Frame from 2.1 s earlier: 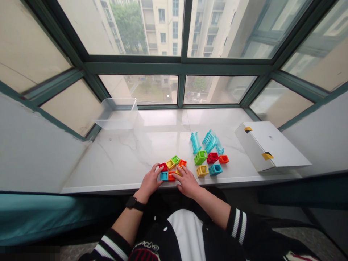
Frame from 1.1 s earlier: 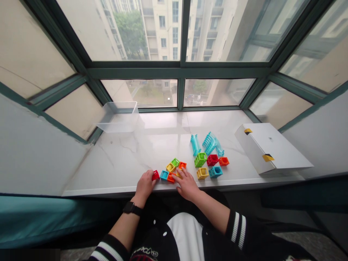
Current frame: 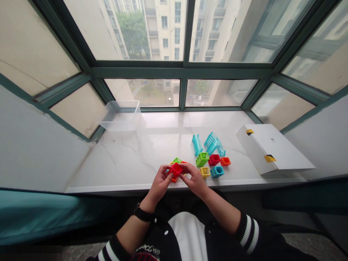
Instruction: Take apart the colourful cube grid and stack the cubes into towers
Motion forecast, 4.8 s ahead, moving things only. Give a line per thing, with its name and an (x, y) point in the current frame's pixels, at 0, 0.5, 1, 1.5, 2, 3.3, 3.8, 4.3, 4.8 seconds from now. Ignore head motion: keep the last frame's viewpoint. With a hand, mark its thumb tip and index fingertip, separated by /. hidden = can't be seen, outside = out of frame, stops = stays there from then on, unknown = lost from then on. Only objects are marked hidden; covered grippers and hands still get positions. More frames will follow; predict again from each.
red cube: (176, 170) (179, 171) (185, 169) (216, 160) (223, 155) (217, 156) stops
left hand: (173, 173)/(171, 169) (179, 178)/(176, 167) (184, 175)/(183, 165) (210, 174)/(210, 159) (220, 171)/(220, 163) (224, 174)/(220, 163) (171, 164)/(170, 162) (170, 179)/(172, 170) (166, 179)/(172, 170)
right hand: (180, 175)/(179, 166) (184, 174)/(182, 164) (187, 174)/(186, 161) (217, 164)/(219, 153) (224, 159)/(224, 150) (219, 159)/(217, 149) (219, 160)/(219, 149) (221, 166)/(216, 159) (174, 182)/(173, 173)

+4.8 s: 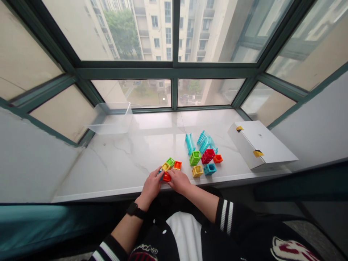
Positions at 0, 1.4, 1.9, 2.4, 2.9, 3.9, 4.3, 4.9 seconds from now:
orange cube: (167, 176) (179, 168) (177, 173) (183, 172) (194, 172) (231, 157) (224, 157) (219, 156)
left hand: (160, 181)/(166, 171) (170, 177)/(170, 168) (179, 178)/(174, 167) (182, 181)/(177, 167) (187, 183)/(187, 168) (174, 169)/(173, 167) (173, 169)/(172, 171) (172, 169)/(172, 170)
right hand: (168, 182)/(166, 174) (182, 176)/(183, 164) (181, 180)/(180, 168) (185, 178)/(183, 165) (192, 181)/(192, 163) (226, 159)/(231, 153) (220, 159)/(225, 153) (216, 160)/(220, 153)

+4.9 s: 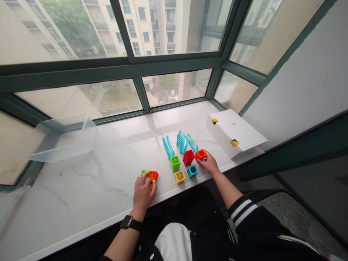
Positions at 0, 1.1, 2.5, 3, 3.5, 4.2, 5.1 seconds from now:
blue cube: hidden hidden (140, 195) (134, 199) (126, 202) (170, 188) (195, 173)
left hand: (153, 183)/(153, 184) (153, 183)/(153, 184) (140, 199)/(135, 191) (134, 203)/(131, 195) (116, 211)/(120, 203) (162, 190)/(165, 182) (195, 179)/(190, 167)
right hand: (198, 160)/(201, 150) (198, 160)/(201, 150) (155, 197)/(148, 189) (154, 201)/(145, 186) (144, 206)/(140, 184) (168, 195)/(167, 180) (193, 178)/(195, 163)

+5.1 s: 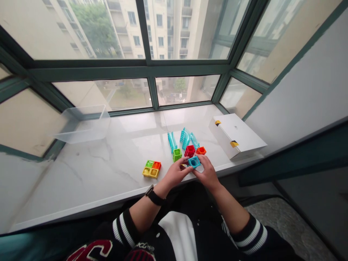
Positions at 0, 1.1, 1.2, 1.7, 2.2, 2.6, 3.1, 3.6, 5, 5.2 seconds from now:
yellow cube: (147, 172) (147, 172) (147, 172) (147, 172) (147, 172) (147, 172) (148, 180) (148, 180) (139, 183) (132, 185)
green cube: (150, 165) (150, 165) (150, 165) (150, 165) (150, 165) (150, 165) (150, 165) (150, 165) (144, 173) (142, 176)
left hand: (193, 168)/(190, 158) (199, 176)/(194, 164) (199, 176)/(194, 164) (200, 177)/(196, 165) (147, 170)/(148, 167) (148, 177)/(148, 168) (149, 186)/(151, 179) (152, 183)/(149, 183) (137, 187)/(135, 188) (131, 188)/(128, 190)
right hand: (192, 167)/(194, 155) (192, 166)/(194, 156) (192, 166)/(193, 156) (192, 166)/(194, 157) (192, 167)/(195, 156) (199, 165)/(200, 156) (157, 186)/(151, 174) (158, 187)/(153, 174) (158, 184)/(152, 174) (159, 183)/(152, 174)

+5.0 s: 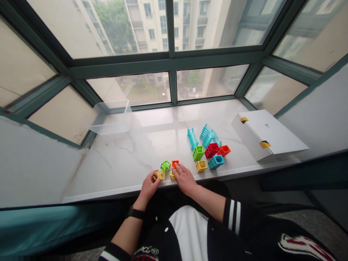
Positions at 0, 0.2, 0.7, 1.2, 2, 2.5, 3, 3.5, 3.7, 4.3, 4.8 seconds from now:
yellow cube: (160, 175) (154, 177) (161, 176) (150, 174) (192, 169) (203, 167) (204, 163) stops
left hand: (159, 179)/(157, 179) (154, 179)/(151, 180) (161, 179)/(159, 176) (149, 176)/(149, 173) (190, 174)/(187, 165) (199, 172)/(198, 162) stops
right hand: (178, 178)/(172, 168) (179, 177)/(173, 168) (172, 184)/(166, 172) (172, 182)/(166, 169) (196, 173)/(193, 161) (206, 169)/(201, 159) (210, 166)/(205, 157) (207, 165)/(201, 158) stops

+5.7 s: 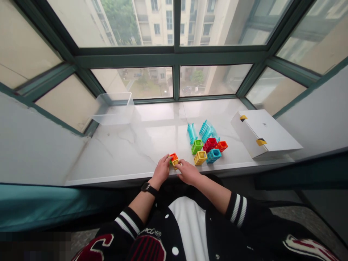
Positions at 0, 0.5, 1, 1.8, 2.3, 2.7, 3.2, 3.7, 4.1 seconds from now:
yellow cube: (176, 163) (177, 165) (181, 165) (179, 161) (179, 161) (189, 164) (206, 161) (209, 153) (203, 153)
left hand: (168, 164)/(173, 157) (167, 166)/(173, 159) (168, 165)/(173, 159) (180, 167)/(179, 159) (180, 166)/(178, 157) (188, 171)/(188, 162) (196, 167)/(194, 156) (199, 161)/(199, 152) (198, 161)/(199, 153)
right hand: (178, 175)/(174, 167) (179, 172)/(179, 169) (183, 170)/(183, 168) (183, 168)/(181, 162) (186, 169)/(180, 159) (193, 167)/(189, 156) (209, 165)/(206, 154) (212, 157)/(209, 148) (207, 156)/(203, 147)

